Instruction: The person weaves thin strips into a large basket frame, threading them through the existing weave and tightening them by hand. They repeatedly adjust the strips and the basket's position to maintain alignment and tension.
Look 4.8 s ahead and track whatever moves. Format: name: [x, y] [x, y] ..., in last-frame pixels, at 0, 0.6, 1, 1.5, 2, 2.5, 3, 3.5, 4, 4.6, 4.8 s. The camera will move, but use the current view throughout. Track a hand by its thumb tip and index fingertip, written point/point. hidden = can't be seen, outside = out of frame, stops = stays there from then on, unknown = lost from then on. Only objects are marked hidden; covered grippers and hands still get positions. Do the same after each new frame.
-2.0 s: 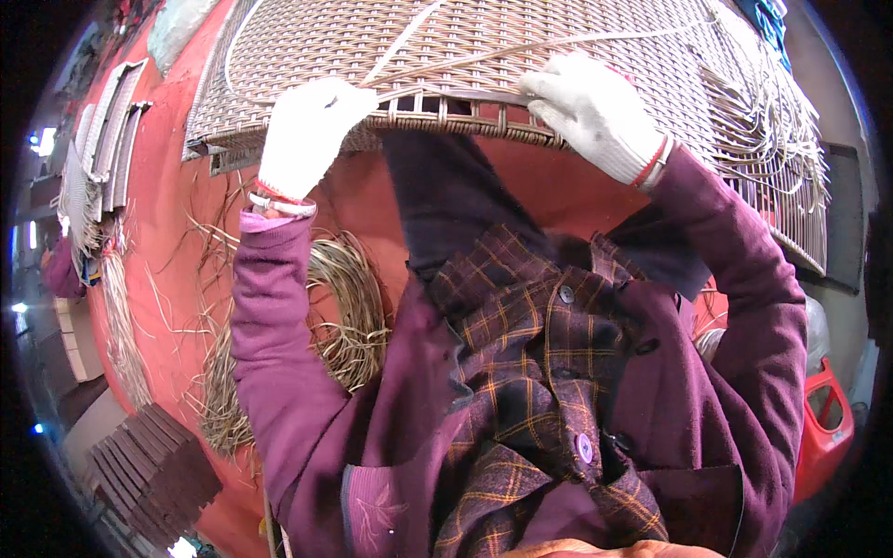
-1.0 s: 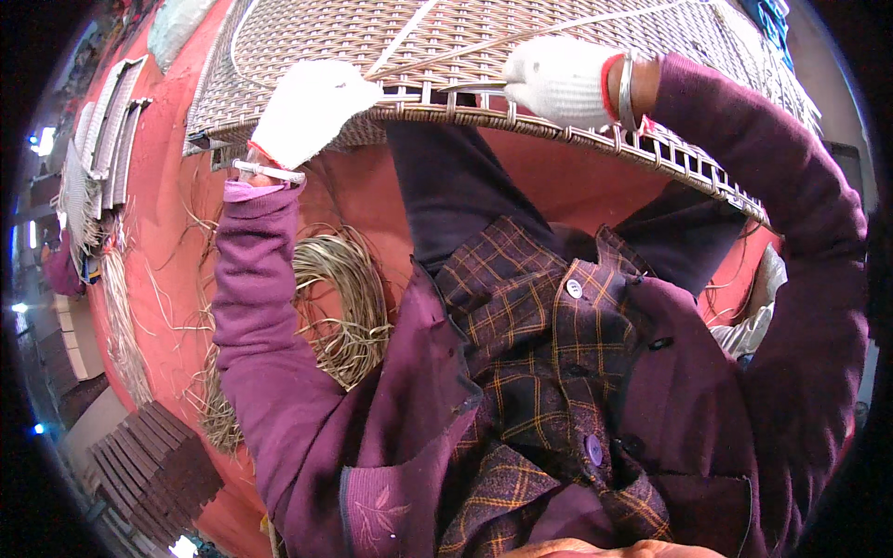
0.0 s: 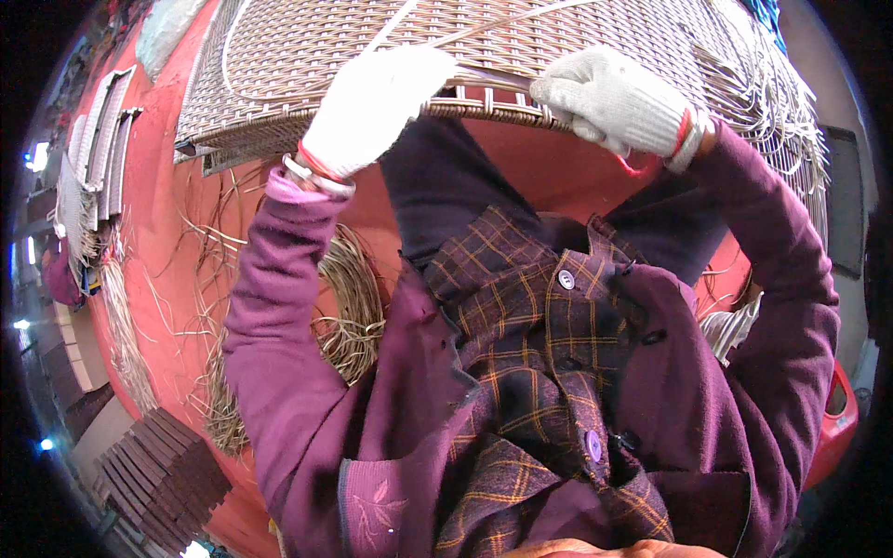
large woven wicker basket frame: [481, 35] [464, 33] [514, 38] [514, 41] [474, 34] [484, 36] [533, 45] [512, 43] [555, 43] [546, 47] [542, 48]
metal weaving tool with red cord: [505, 81] [457, 88] [512, 75] [508, 97] [456, 89] [475, 90] [567, 110] [508, 97] [609, 95] [556, 107] [549, 105]
thin wicker strip: [395, 22] [391, 24] [399, 13] [403, 12] [395, 20] [395, 14] [411, 6] [406, 8] [401, 13] [415, 3] [411, 5]
left hand: [415, 87]/[428, 69] [388, 96]/[389, 89] [450, 80]/[462, 64] [378, 89]/[401, 73] [386, 96]/[390, 90] [428, 93]/[437, 85] [453, 90]/[472, 78] [422, 95]/[417, 89] [516, 99]/[540, 79] [483, 95]/[498, 86] [493, 100]/[506, 92]
right hand: [539, 90]/[555, 113] [484, 97]/[491, 87] [537, 80]/[545, 76] [534, 101]/[542, 99] [472, 93]/[487, 87] [501, 93]/[506, 83] [594, 117]/[600, 116] [530, 98]/[537, 97] [642, 110]/[647, 124] [576, 111]/[581, 109] [573, 109]/[574, 108]

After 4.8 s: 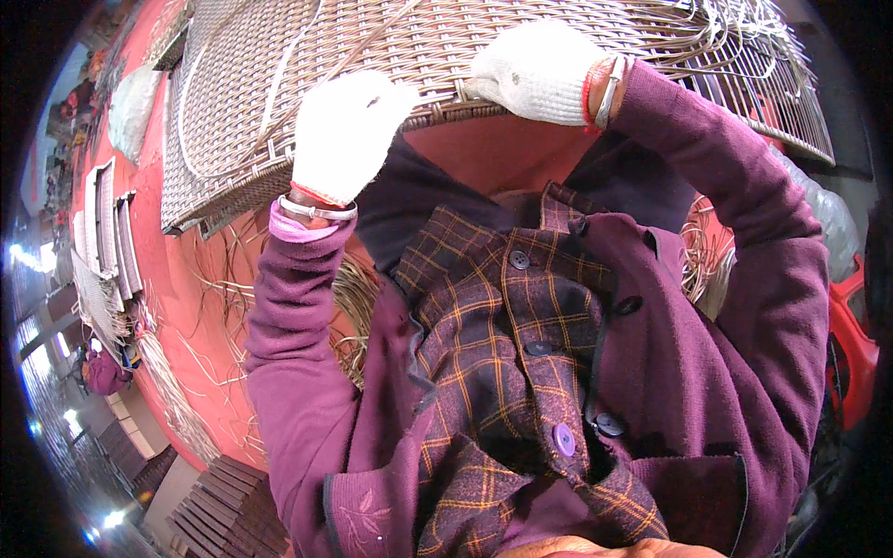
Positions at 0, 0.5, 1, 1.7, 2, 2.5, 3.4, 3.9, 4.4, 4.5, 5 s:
large woven wicker basket frame: [426, 39] [461, 22] [472, 27] [499, 10] [513, 12] [509, 13] outside outside outside outside outside
metal weaving tool with red cord: [458, 91] [532, 60] [552, 80] [578, 64] [623, 85] [565, 79] [640, 78] [661, 95] [632, 93] [632, 94] [643, 98]
thin wicker strip: [285, 59] [300, 41] [300, 36] [318, 22] [328, 8] [339, 1] outside outside outside outside outside
left hand: [393, 110]/[404, 98] [445, 83]/[458, 65] [450, 92]/[443, 87] [510, 77]/[524, 58] [518, 86]/[525, 78] [526, 92]/[526, 87] [578, 78]/[586, 62] [589, 87]/[595, 72] [622, 95]/[621, 77] [622, 96]/[622, 79] [626, 91]/[618, 87]
right hand: [482, 86]/[488, 83] [560, 62]/[569, 65] [581, 80]/[591, 79] [602, 80]/[600, 73] [645, 88]/[654, 89] [594, 91]/[600, 91] [677, 94]/[686, 107] [689, 110]/[703, 119] [658, 104]/[665, 108] [657, 104]/[665, 108] [659, 108]/[657, 100]

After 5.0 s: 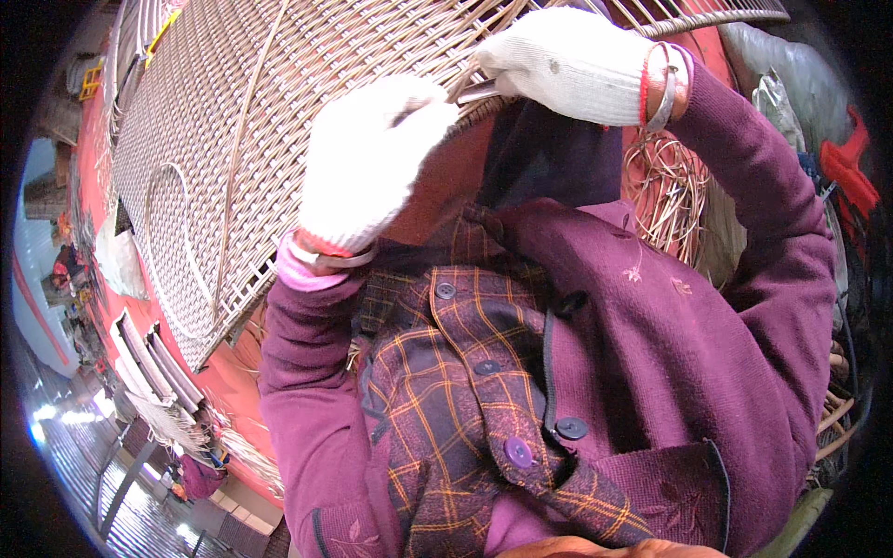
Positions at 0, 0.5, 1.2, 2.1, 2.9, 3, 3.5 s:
large woven wicker basket frame: [321, 59] [318, 65] [324, 56] [338, 38] outside outside outside
metal weaving tool with red cord: [479, 92] [451, 99] [448, 97] [551, 71] [641, 90] [637, 90] [619, 15]
thin wicker strip: [179, 170] [178, 170] [179, 172] [181, 167] [181, 159] [186, 153] [176, 176]
left hand: [434, 118]/[432, 112] [412, 141]/[410, 135] [417, 133]/[418, 123] [504, 90]/[505, 62] [519, 76]/[491, 80] [580, 43]/[563, 40] [512, 59]/[510, 64]
right hand: [501, 92]/[499, 80] [481, 95]/[494, 89] [479, 95]/[491, 93] [579, 68]/[586, 62] outside outside [641, 28]/[629, 39]

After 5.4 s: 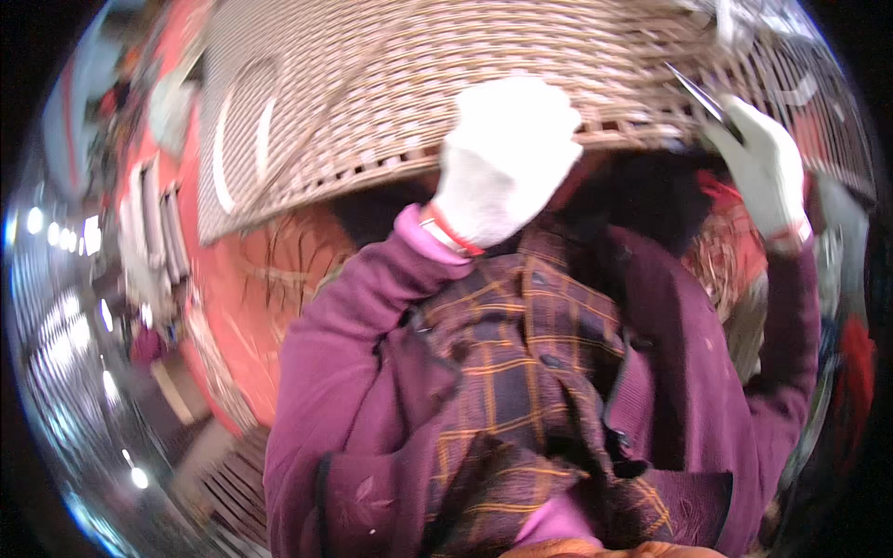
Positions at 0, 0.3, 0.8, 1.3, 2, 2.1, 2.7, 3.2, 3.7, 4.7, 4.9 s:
large woven wicker basket frame: [446, 63] [412, 84] [486, 52] [524, 64] [392, 91] [383, 92] [411, 64] [415, 55] [409, 49] [444, 56] [469, 51]
metal weaving tool with red cord: [705, 100] [694, 88] [663, 89] [837, 196] [700, 101] [695, 100] [688, 81] [687, 79] [685, 77] [662, 129] [631, 127]
thin wicker strip: [265, 112] [265, 112] [277, 95] [743, 154] [239, 181] [239, 181] [256, 216] [249, 175] [245, 183] [235, 219] [251, 212]
left hand: [570, 149]/[574, 124] [556, 143]/[549, 122] [487, 158]/[484, 97] [445, 144]/[477, 87] [358, 189]/[347, 172] [260, 207]/[258, 193] [237, 213]/[234, 206] [247, 202]/[247, 180] [240, 201]/[241, 188] [362, 161]/[345, 116] [434, 163]/[429, 94]
right hand: [712, 122]/[720, 105] [730, 112]/[736, 106] [662, 111]/[667, 102] [842, 213]/[844, 200] [720, 118]/[706, 93] [717, 113]/[709, 97] [711, 97]/[708, 88] [707, 96]/[705, 85] [703, 96]/[699, 80] [658, 150]/[654, 131] [658, 149]/[663, 138]

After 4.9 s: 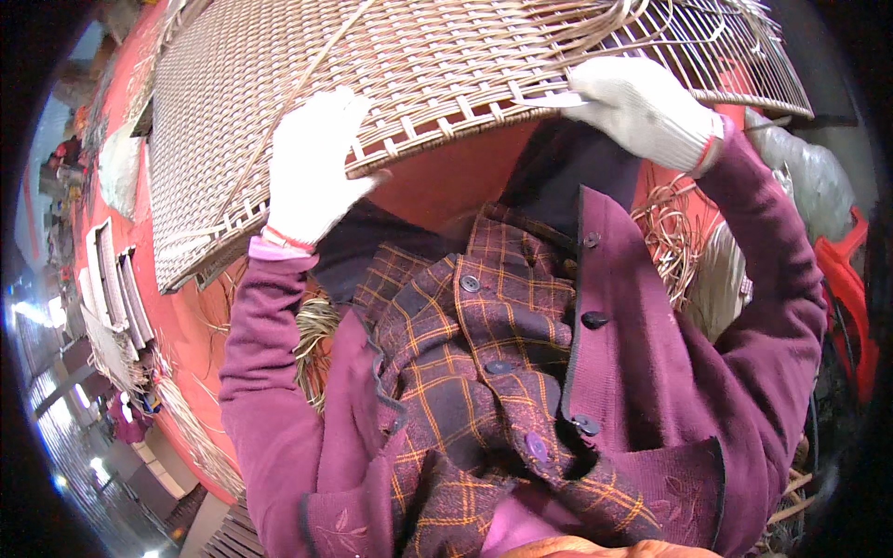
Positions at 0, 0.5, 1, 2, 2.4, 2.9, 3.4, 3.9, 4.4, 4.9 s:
large woven wicker basket frame: [398, 59] [381, 80] [349, 98] [387, 75] [403, 61] [309, 127] [290, 133] [250, 140] [250, 133] [239, 131]
metal weaving tool with red cord: [558, 100] [715, 141] [458, 142] [576, 82] [554, 109] [392, 177] [285, 221] [283, 223] [232, 239] [235, 252]
thin wicker strip: [202, 233] [654, 97] [674, 80] [674, 80] [674, 80] hidden hidden hidden hidden hidden
long thin wicker strip: [332, 45] [332, 45] [332, 45] [332, 45] [332, 45] [332, 45] [332, 45] [332, 45] [332, 45] [347, 86]
left hand: [375, 172]/[364, 103] [375, 174]/[353, 123] [376, 179]/[349, 149] [425, 168]/[413, 135] [491, 142]/[487, 115] [317, 214]/[300, 204] [267, 233]/[244, 212] [261, 256]/[246, 255] [214, 255]/[209, 238] [210, 256]/[210, 249]
right hand: [587, 113]/[590, 105] [723, 149]/[714, 144] [496, 134]/[476, 114] [567, 105]/[556, 76] [554, 115]/[547, 94] [408, 170]/[376, 154] [305, 210]/[284, 198] [293, 211]/[267, 207] [250, 230]/[234, 226] [248, 234]/[236, 230]

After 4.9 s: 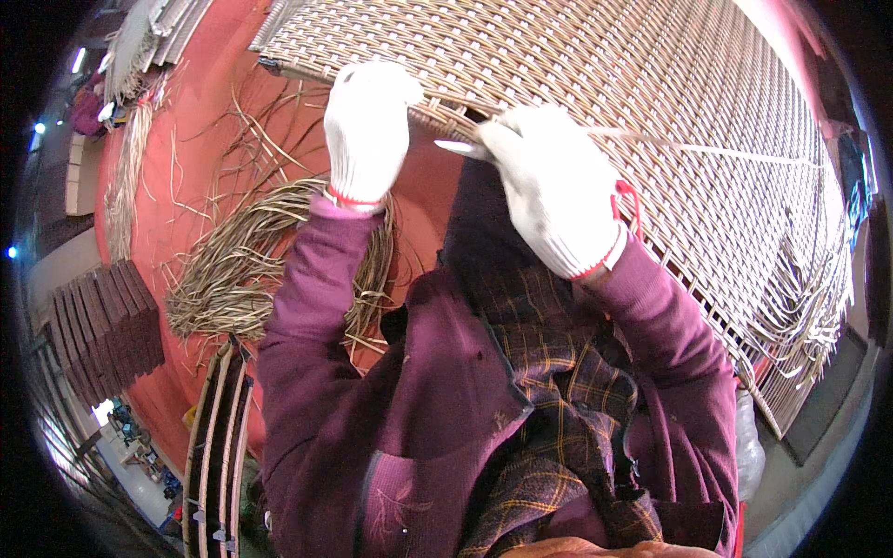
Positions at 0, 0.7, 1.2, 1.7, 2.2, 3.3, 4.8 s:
large woven wicker basket frame: [621, 91] [647, 107] [657, 113] [656, 104] [668, 25] [631, 134] [644, 135]
metal weaving tool with red cord: [463, 148] [596, 224] [748, 238] [699, 256] hidden [645, 258] [651, 198]
long thin wicker strip: [649, 139] [735, 236] [563, 260] [549, 109] [719, 102] [433, 150] [447, 12]
left hand: [401, 98]/[413, 94] [551, 216]/[567, 194] [510, 202]/[518, 180] [590, 226]/[589, 211] [721, 289]/[736, 288] [526, 279]/[533, 260] [465, 97]/[482, 78]
right hand: [504, 158]/[494, 136] [591, 226]/[585, 212] [753, 251]/[753, 255] [709, 267]/[711, 256] [828, 321]/[825, 310] [661, 278]/[655, 270] [658, 209]/[660, 216]

